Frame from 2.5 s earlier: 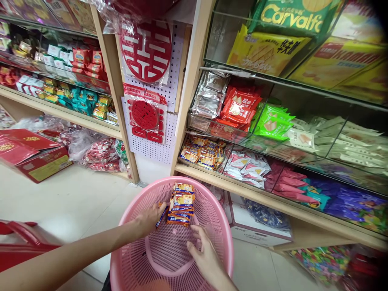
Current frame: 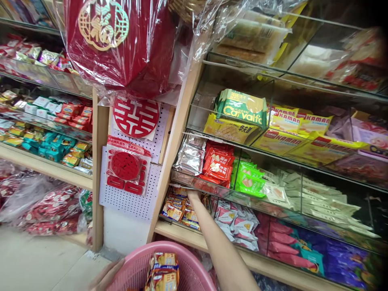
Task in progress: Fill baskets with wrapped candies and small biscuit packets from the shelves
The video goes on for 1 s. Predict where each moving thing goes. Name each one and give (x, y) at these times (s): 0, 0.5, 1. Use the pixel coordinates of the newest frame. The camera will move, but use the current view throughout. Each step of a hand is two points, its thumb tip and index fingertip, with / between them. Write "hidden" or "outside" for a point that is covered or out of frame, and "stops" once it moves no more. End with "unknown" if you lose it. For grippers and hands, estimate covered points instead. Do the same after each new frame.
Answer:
right hand: (185, 181)/(185, 179) (182, 191)/(183, 191) (182, 196)/(185, 193)

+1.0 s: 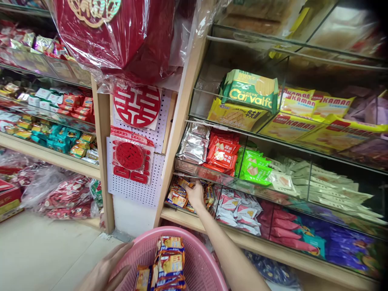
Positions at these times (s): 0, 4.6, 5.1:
orange and blue biscuit packet: (187, 184) (147, 275) (147, 275)

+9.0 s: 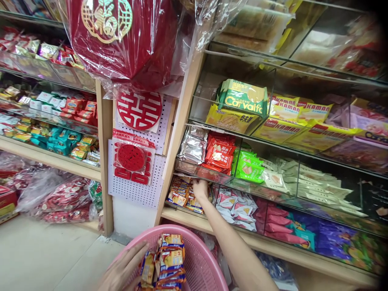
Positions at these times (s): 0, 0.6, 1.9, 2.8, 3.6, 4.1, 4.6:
orange and blue biscuit packet: (194, 183) (180, 224) (149, 266) stops
left hand: (138, 275)/(149, 248) (157, 269)/(157, 232) (141, 280)/(163, 245) (147, 284)/(157, 241) (147, 278)/(153, 243) (148, 276)/(153, 242) (148, 275)/(154, 241)
right hand: (194, 178)/(191, 179) (196, 231)/(193, 234) outside (196, 220)/(193, 219) (187, 177)/(185, 175) stops

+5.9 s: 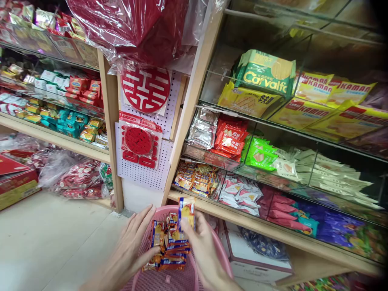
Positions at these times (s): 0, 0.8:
orange and blue biscuit packet: (186, 214) (159, 236)
left hand: (157, 244)/(155, 211) (149, 249)/(160, 230)
right hand: (184, 220)/(187, 211) (155, 240)/(157, 237)

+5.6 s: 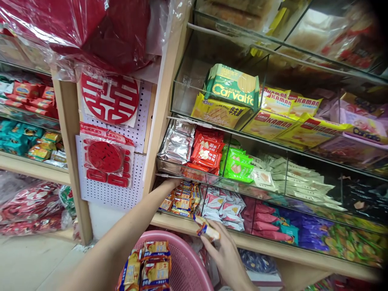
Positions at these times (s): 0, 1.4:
orange and blue biscuit packet: (207, 230) (182, 257)
left hand: (189, 171)/(188, 168) (182, 249)/(182, 236)
right hand: (206, 237)/(203, 220) (178, 269)/(172, 250)

